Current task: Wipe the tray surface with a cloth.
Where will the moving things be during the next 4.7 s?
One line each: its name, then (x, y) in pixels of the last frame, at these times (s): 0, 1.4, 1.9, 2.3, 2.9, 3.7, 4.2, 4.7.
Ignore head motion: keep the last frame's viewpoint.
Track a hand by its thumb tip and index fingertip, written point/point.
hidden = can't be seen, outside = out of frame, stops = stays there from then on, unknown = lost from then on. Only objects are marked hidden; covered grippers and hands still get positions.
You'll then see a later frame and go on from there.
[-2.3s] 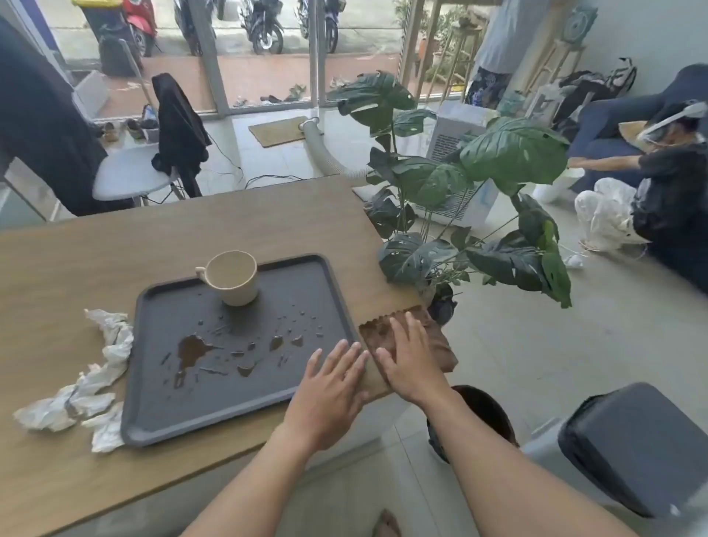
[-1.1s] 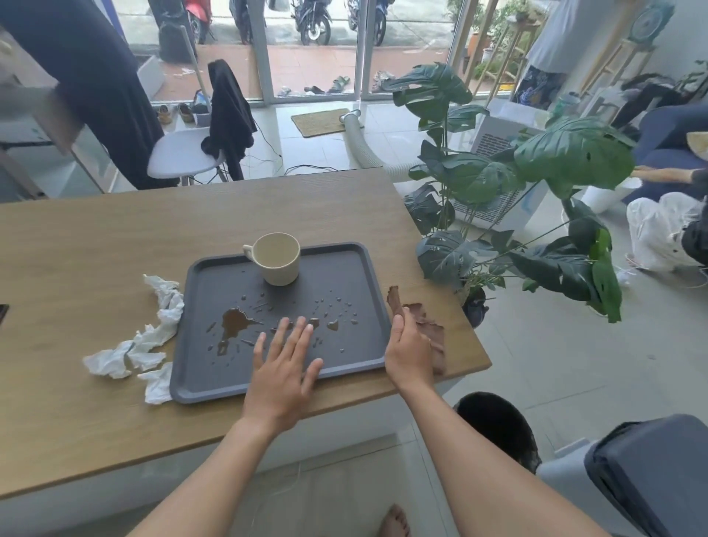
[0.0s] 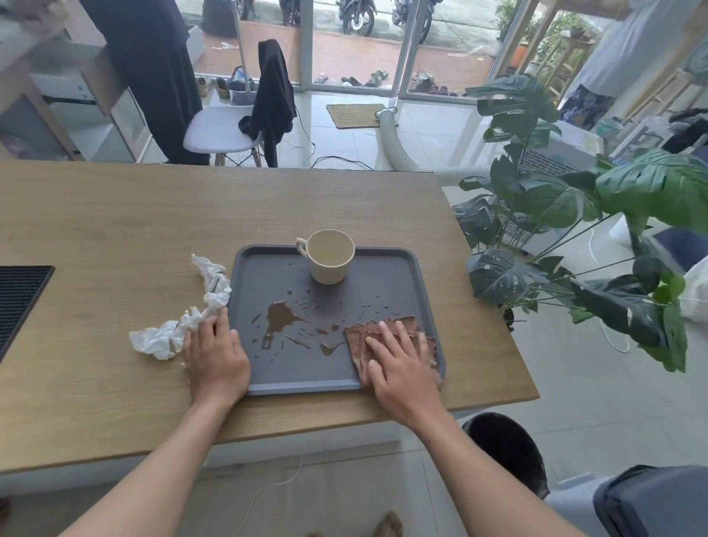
brown cloth: (387, 350) (384, 274) (382, 269) (374, 295) (350, 337) (288, 336) (270, 324) (273, 294)
left hand: (230, 333)/(219, 312) (232, 335)/(221, 311) (227, 340)/(218, 310) (226, 344)/(219, 311) (226, 347)/(219, 312) (222, 319)/(222, 308) (227, 319)/(223, 311) (232, 326)/(221, 312)
right hand: (371, 357)/(367, 330) (363, 275)/(363, 254) (355, 275)/(357, 251) (348, 300)/(352, 275) (327, 351)/(331, 315) (257, 355)/(266, 312) (238, 332)/(249, 301) (247, 297)/(255, 270)

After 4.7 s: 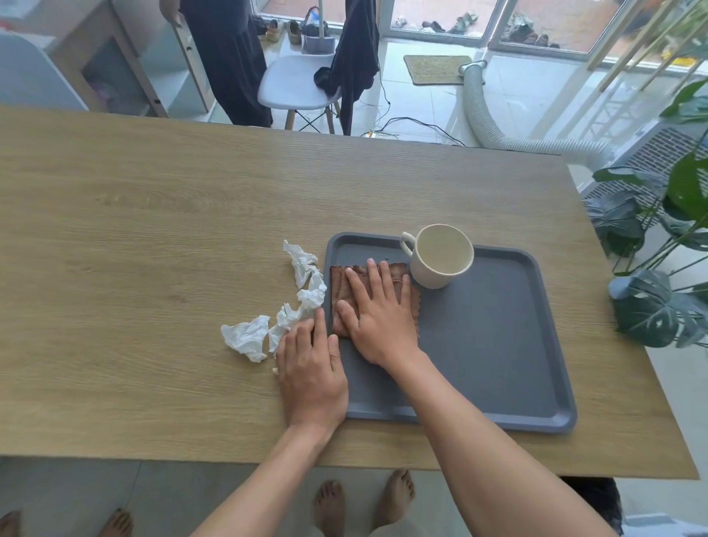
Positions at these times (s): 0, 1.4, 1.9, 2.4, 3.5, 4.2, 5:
brown cloth: (374, 301) (368, 325) (398, 373) (451, 377) (372, 271) (370, 305) (439, 385)
right hand: (344, 301)/(352, 268) (340, 337)/(348, 300) (400, 390)/(381, 363) (445, 398)/(429, 360) (345, 270)/(351, 242) (343, 315)/(340, 287) (439, 403)/(410, 400)

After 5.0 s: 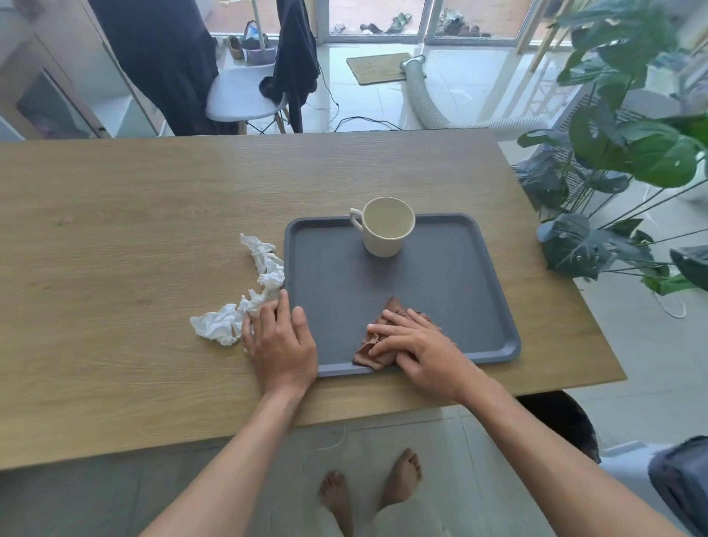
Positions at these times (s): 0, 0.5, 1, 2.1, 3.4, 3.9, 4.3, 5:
brown cloth: (395, 337) (465, 319) (455, 267) (443, 300) (392, 308) (368, 329) (344, 312) (328, 240)
left hand: (292, 310)/(280, 294) (290, 323)/(280, 296) (294, 321)/(280, 295) (291, 324)/(282, 294) (287, 328)/(280, 295) (288, 316)/(281, 296) (293, 302)/(277, 290) (294, 301)/(281, 293)
right hand: (397, 352)/(371, 354) (456, 332)/(438, 315) (441, 274)/(429, 256) (418, 304)/(407, 285) (369, 314)/(359, 290) (372, 339)/(356, 316) (311, 328)/(302, 308) (309, 237)/(300, 225)

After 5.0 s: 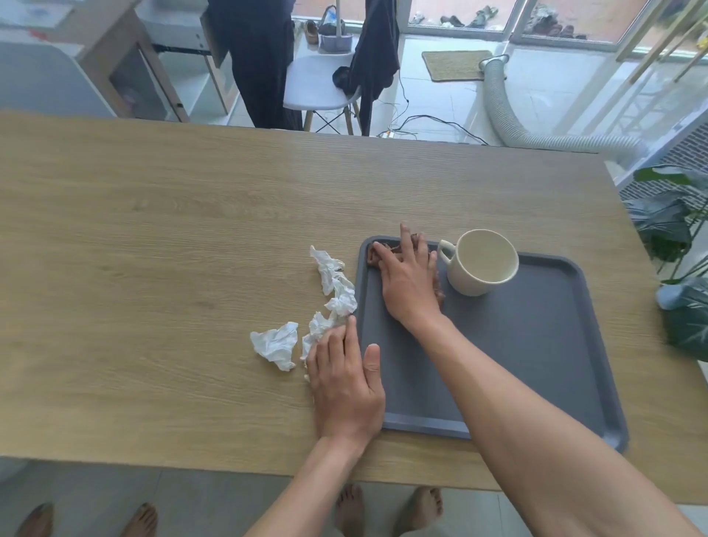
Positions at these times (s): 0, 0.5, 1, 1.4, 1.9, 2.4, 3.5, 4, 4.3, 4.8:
brown cloth: (405, 266) (414, 360) (477, 394) (559, 399) (540, 393) (523, 378) (497, 372) (479, 365) (470, 332) (438, 382)
left hand: (367, 339)/(349, 321) (364, 348)/(353, 318) (367, 345)/(354, 323) (369, 345)/(351, 324) (368, 349)/(361, 327) (371, 355)/(369, 335) (398, 367)/(393, 343) (452, 353)/(447, 345) (443, 315)/(453, 305) (358, 339)/(356, 319)
right hand: (384, 260)/(375, 244) (385, 370)/(361, 352) (461, 413)/(428, 399) (549, 424)/(517, 419) (538, 377)/(536, 329) (540, 346)/(522, 301) (489, 338)/(487, 340) (479, 333)/(473, 308) (488, 329)/(501, 312) (451, 366)/(452, 335)

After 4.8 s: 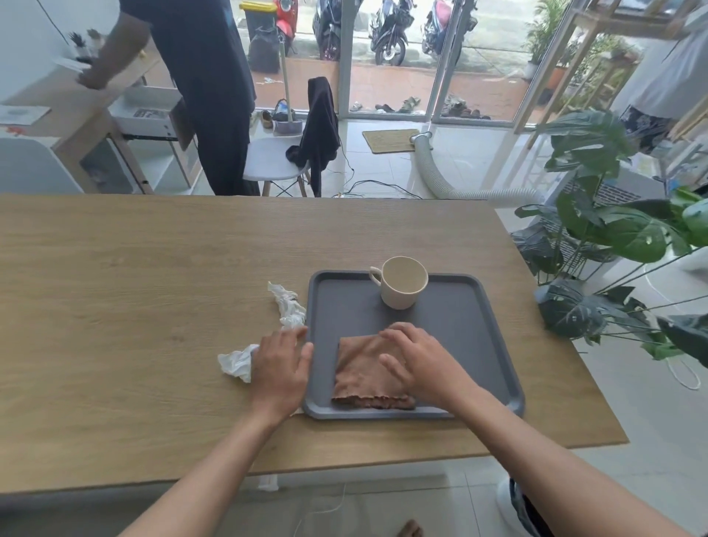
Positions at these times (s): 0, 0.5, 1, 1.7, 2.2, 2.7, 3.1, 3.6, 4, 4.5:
brown cloth: (374, 372) (361, 373) (350, 331) (351, 312) (361, 367) (452, 378) (399, 373) (344, 328) (344, 291) (339, 348)
left hand: (307, 344)/(307, 332) (298, 357)/(299, 343) (305, 365)/(301, 342) (303, 362)/(301, 342) (303, 355)/(300, 339) (312, 360)/(304, 341) (310, 359)/(304, 337) (310, 361)/(305, 338) (310, 363)/(305, 341) (306, 357)/(304, 340)
right hand: (381, 356)/(382, 335) (322, 391)/(326, 350) (320, 333)/(321, 305) (321, 316)/(320, 289) (340, 396)/(314, 379) (449, 410)/(417, 402) (384, 408)/(363, 388) (323, 351)/(317, 322) (323, 308)/(320, 285) (326, 375)/(316, 348)

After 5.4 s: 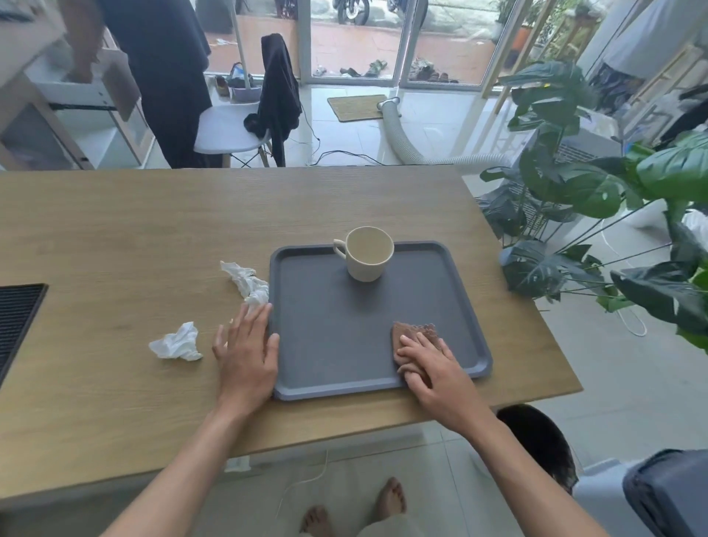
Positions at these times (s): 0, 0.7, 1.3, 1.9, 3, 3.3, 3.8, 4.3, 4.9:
brown cloth: (418, 349) (449, 343) (440, 286) (447, 274) (411, 294) (405, 265) (408, 306) (407, 310) (348, 358)
left hand: (271, 334)/(269, 306) (384, 369)/(380, 342) (374, 380)/(383, 340) (377, 371)/(381, 336) (375, 377)/(372, 338) (375, 376)/(373, 335) (375, 368)/(369, 335) (265, 371)/(266, 361) (279, 378)/(276, 353)
right hand: (409, 373)/(395, 357) (439, 366)/(429, 337) (427, 291)/(432, 268) (435, 276)/(438, 254) (397, 305)/(394, 279) (393, 274)/(388, 248) (395, 323)/(391, 296) (395, 327)/(390, 299) (338, 388)/(327, 361)

